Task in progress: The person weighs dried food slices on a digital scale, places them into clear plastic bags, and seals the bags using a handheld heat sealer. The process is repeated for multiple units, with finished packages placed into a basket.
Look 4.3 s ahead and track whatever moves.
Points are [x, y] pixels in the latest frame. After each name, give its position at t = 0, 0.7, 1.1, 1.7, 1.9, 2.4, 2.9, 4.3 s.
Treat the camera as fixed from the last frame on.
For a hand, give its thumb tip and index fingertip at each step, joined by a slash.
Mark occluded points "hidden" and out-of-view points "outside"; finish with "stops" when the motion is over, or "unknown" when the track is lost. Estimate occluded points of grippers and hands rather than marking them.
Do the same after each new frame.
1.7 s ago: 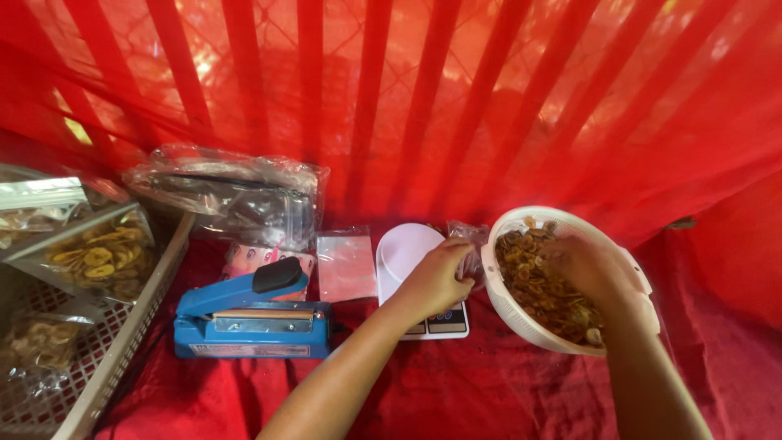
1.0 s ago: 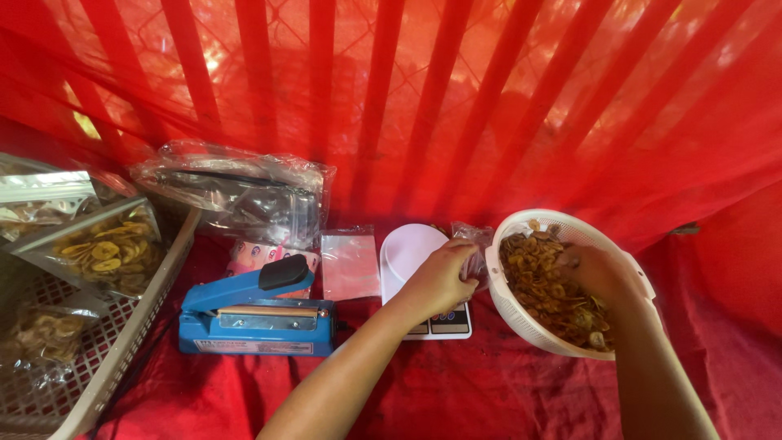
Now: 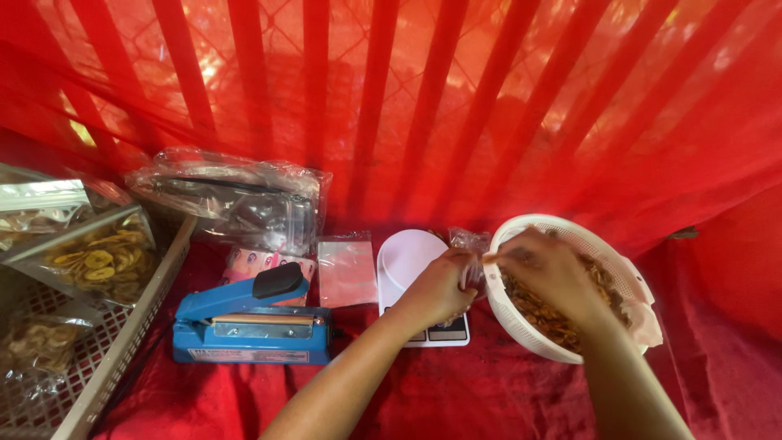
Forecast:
small clear plastic bag of dried slices: [472, 276] [471, 271] [472, 272] [468, 271] [470, 272] [447, 257] [456, 257] [475, 273]
left hand: [473, 291]/[475, 269] [471, 288]/[470, 261] [474, 287]/[475, 251] [470, 282]/[471, 258] [463, 286]/[471, 264] [451, 264]/[449, 226] [457, 266]/[457, 228] [475, 287]/[484, 265]
right hand: [497, 262]/[492, 256] [573, 257]/[569, 250] [529, 255]/[524, 248] [524, 233]/[524, 230] [481, 263]/[476, 251] [514, 293]/[506, 266] [529, 270]/[517, 257] [487, 269]/[477, 258]

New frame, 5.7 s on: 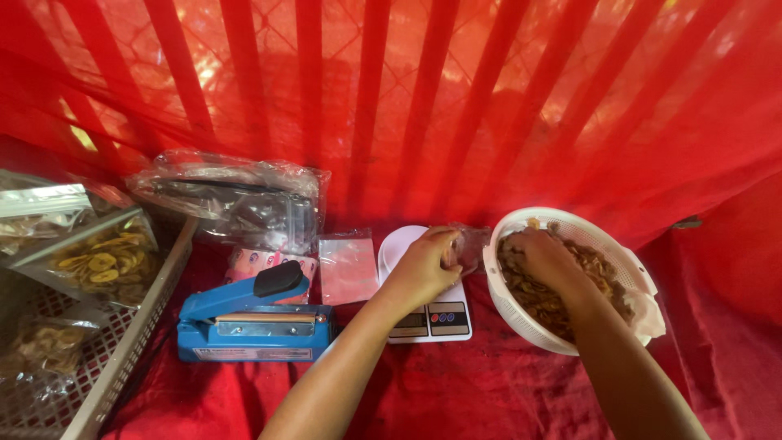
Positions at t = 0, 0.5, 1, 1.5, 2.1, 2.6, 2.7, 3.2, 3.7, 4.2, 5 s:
small clear plastic bag of dried slices: [458, 257] [464, 261] [464, 260] [464, 262] [436, 265] [434, 261] [436, 263] [428, 263] [419, 257] [422, 250] [442, 263]
left hand: [456, 272]/[457, 234] [466, 279]/[463, 256] [464, 277]/[464, 240] [464, 278]/[466, 251] [421, 268]/[436, 246] [421, 268]/[430, 261] [420, 272]/[431, 267] [420, 276]/[425, 275] [422, 288]/[436, 275] [426, 267]/[428, 250] [431, 253]/[445, 236]
right hand: [514, 255]/[508, 248] [503, 250]/[498, 246] [506, 263]/[508, 254] [528, 247]/[525, 246] [477, 262]/[457, 254] [456, 282]/[440, 273] [462, 281]/[453, 271] [559, 247]/[555, 227] [523, 285]/[514, 274] [539, 280]/[526, 272] [540, 263]/[534, 256]

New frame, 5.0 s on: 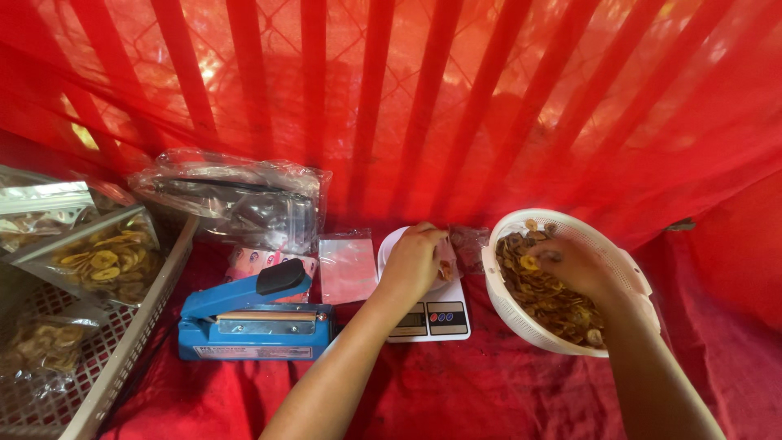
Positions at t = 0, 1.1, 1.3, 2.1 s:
right hand: [537, 263]/[532, 256] [536, 269]/[524, 256] [523, 261]/[515, 257] [437, 248]/[438, 240]

